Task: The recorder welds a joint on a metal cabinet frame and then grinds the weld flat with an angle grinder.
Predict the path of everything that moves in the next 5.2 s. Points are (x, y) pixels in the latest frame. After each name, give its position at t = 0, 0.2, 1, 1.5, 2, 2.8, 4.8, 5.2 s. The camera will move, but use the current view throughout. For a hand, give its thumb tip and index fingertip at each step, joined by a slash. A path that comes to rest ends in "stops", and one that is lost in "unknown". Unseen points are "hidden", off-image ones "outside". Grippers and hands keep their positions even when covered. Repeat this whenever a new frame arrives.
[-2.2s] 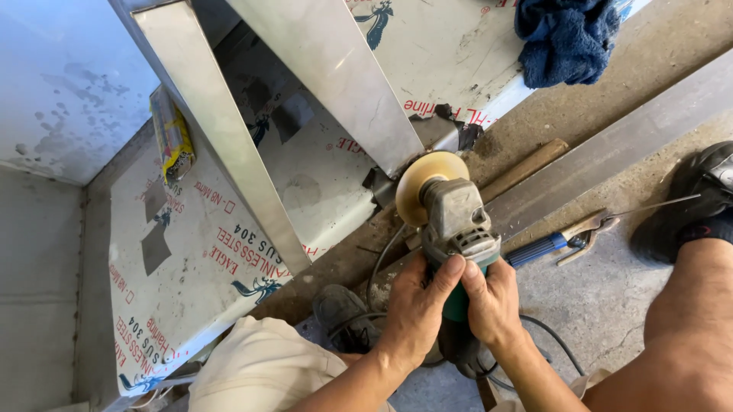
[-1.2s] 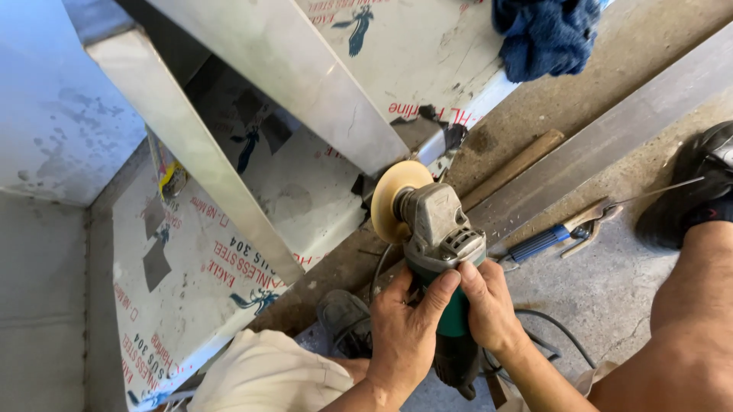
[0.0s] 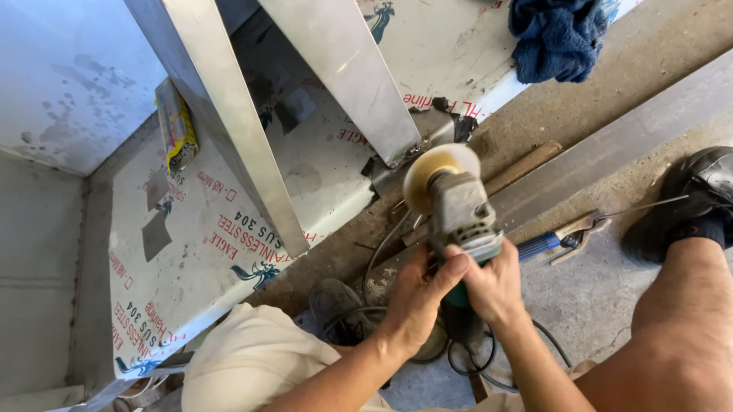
green angle grinder: (464, 245) (454, 252) (451, 253) (451, 250) (449, 244) (457, 229) (392, 228) (456, 245)
left hand: (457, 267)/(462, 236) (452, 261)/(456, 241) (448, 257)/(451, 246) (450, 255)/(453, 247) (445, 255)/(450, 253) (459, 239)/(453, 218) (396, 289)/(405, 290) (457, 246)/(460, 244)
right hand: (453, 247)/(460, 234) (442, 257)/(448, 246) (435, 259)/(441, 245) (433, 257)/(441, 246) (431, 255)/(441, 245) (433, 238)/(451, 222) (409, 242)/(412, 229) (461, 246)/(447, 240)

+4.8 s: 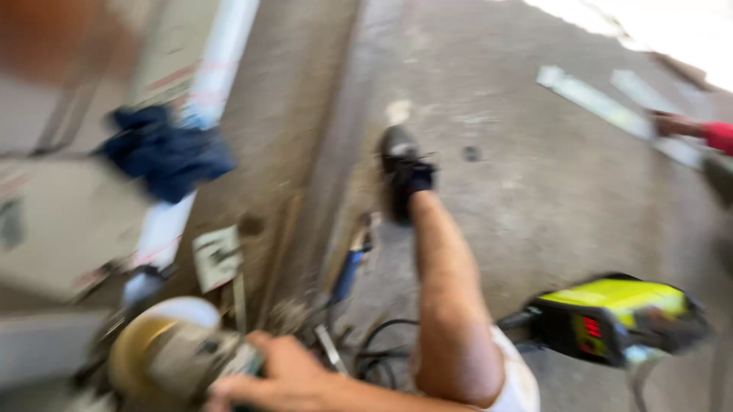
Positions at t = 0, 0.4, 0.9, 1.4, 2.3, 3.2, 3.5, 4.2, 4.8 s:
green angle grinder: (223, 366) (264, 348) (229, 347) (235, 341) (258, 351) stops
left hand: (277, 409)/(290, 398) (243, 366)/(265, 346) (242, 372)/(227, 365) (275, 352)/(267, 349) (240, 376)/(262, 351) (237, 374)/(258, 350) stops
right hand: (228, 378)/(237, 355) (273, 342)/(269, 340) (268, 344)/(273, 318) (269, 348)/(278, 324) (268, 350)/(270, 342) (270, 346)/(273, 343) stops

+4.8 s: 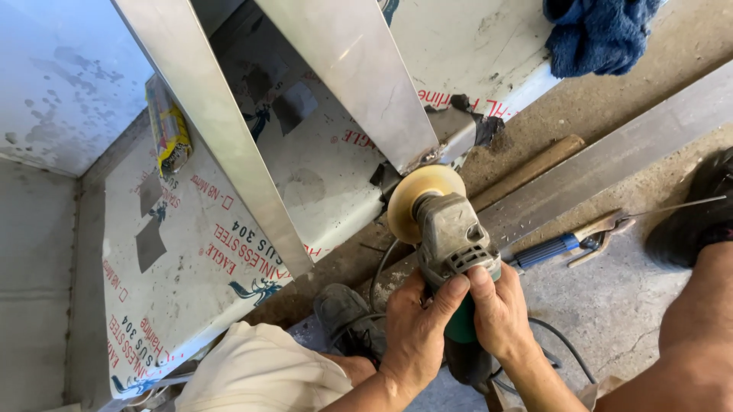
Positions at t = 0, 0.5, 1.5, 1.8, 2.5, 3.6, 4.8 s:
green angle grinder: (460, 267) (463, 260) (460, 261) (460, 262) (461, 259) (476, 251) (493, 245)
left hand: (461, 279)/(464, 263) (461, 277)/(464, 262) (447, 272)/(462, 248) (448, 274)/(462, 248) (451, 273)/(464, 251) (470, 264)/(475, 240) (497, 268)/(498, 246)
right hand: (478, 269)/(455, 260) (477, 270)/(458, 259) (464, 270)/(465, 244) (463, 271)/(464, 243) (467, 271)/(463, 244) (485, 260)/(474, 231) (506, 245)/(486, 226)

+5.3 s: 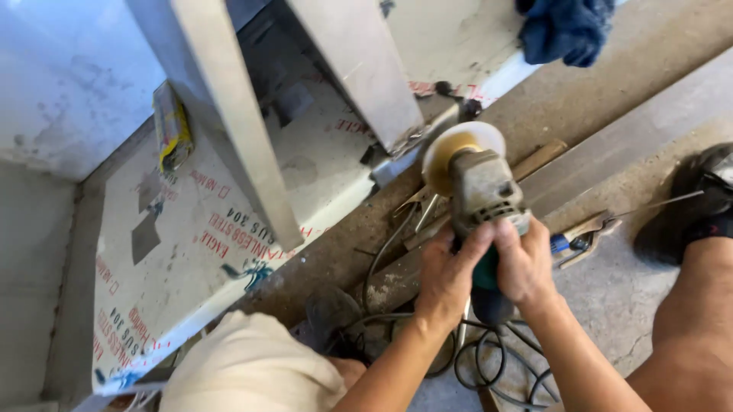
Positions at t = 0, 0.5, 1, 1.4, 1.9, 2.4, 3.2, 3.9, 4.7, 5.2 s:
green angle grinder: (487, 220) (482, 217) (479, 218) (480, 211) (479, 211) (474, 216) (465, 226) (465, 221) (470, 223) (467, 229)
left hand: (487, 233)/(493, 219) (481, 228)/(481, 217) (476, 226)/(478, 213) (475, 227)/(478, 211) (477, 225)/(478, 210) (474, 228)/(475, 214) (465, 236)/(464, 225) (465, 234)/(463, 220) (467, 235)/(467, 223) (462, 234)/(466, 228)
right hand: (504, 222)/(491, 218) (488, 220)/(476, 207) (487, 221)/(476, 205) (487, 222)/(475, 204) (490, 220)/(475, 206) (485, 222)/(473, 208) (474, 230)/(459, 218) (478, 229)/(461, 224) (483, 236)/(467, 227) (475, 238)/(462, 230)

